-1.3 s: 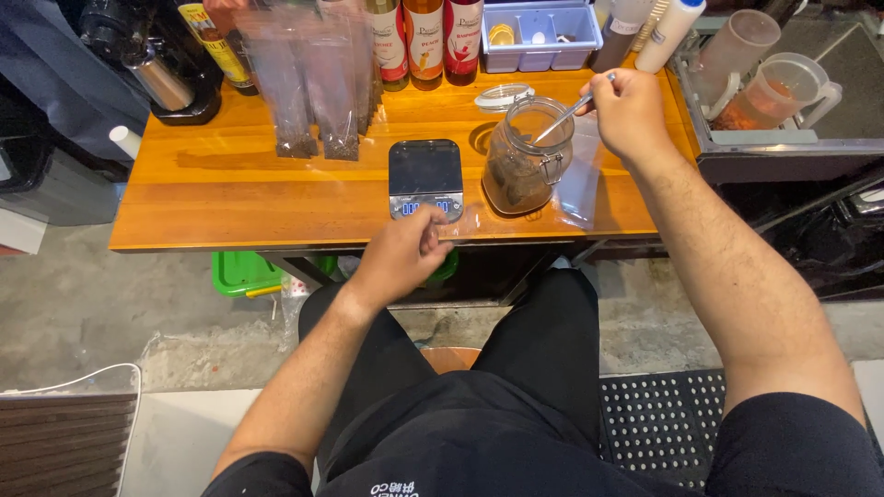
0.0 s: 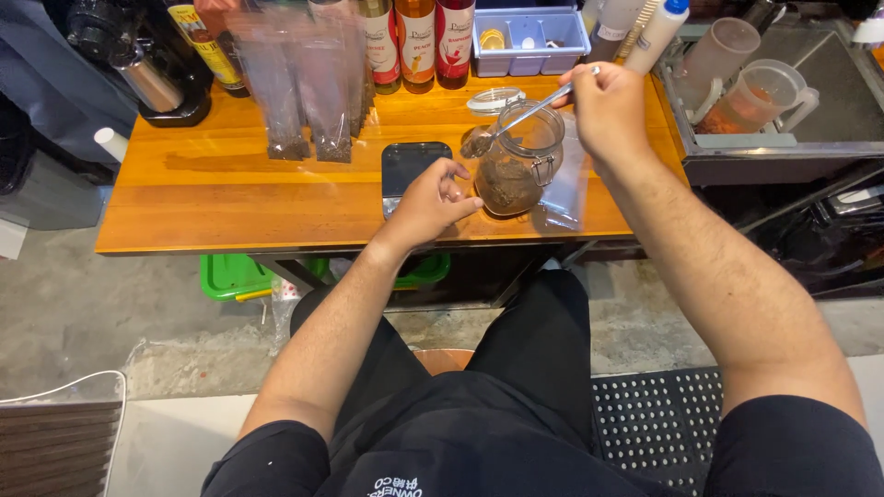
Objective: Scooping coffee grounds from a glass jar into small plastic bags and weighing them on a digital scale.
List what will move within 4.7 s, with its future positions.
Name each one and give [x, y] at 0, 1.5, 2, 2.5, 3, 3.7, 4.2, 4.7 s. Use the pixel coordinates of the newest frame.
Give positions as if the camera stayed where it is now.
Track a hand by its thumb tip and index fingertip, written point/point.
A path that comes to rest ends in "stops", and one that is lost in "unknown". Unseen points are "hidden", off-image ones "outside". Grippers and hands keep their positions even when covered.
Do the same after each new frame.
long metal spoon: [526, 113] [555, 122] [568, 112] [568, 87] [498, 142] [526, 141] [556, 122] [579, 106]
small clear plastic bag: [460, 192] [436, 174] [443, 187] [447, 240] [450, 236] [403, 221] [428, 230] [448, 225]
left hand: [480, 200]/[468, 180] [449, 201]/[437, 179] [468, 201]/[456, 182] [483, 207]/[477, 193] [477, 204]/[476, 192] [412, 177]/[402, 157] [452, 190]/[444, 172] [478, 197]/[473, 182]
right hand: [580, 73]/[556, 82] [571, 90]/[559, 107] [623, 86]/[601, 87] [635, 56]/[608, 55] [534, 94]/[524, 106] [521, 131]/[522, 136] [580, 91]/[564, 104] [638, 78]/[617, 80]

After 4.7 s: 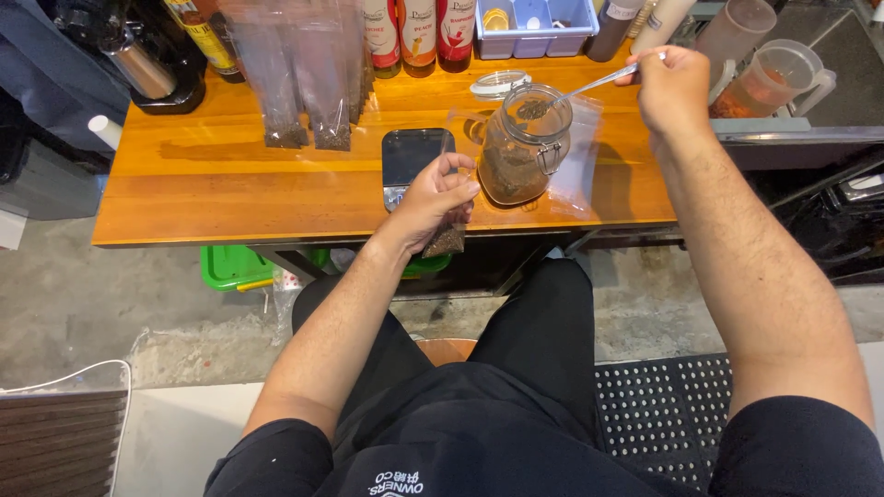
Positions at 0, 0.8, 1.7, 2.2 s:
long metal spoon: [584, 88] [523, 113] [598, 61] [547, 122]
small clear plastic bag: [449, 214] [462, 222] [398, 186] [359, 164]
left hand: [479, 184]/[474, 169] [487, 193]/[490, 182] [403, 150]/[390, 133] [347, 111]/[338, 88]
right hand: [648, 58]/[625, 60] [562, 67]/[547, 82] [668, 12]/[648, 24] [556, 105]/[553, 104]

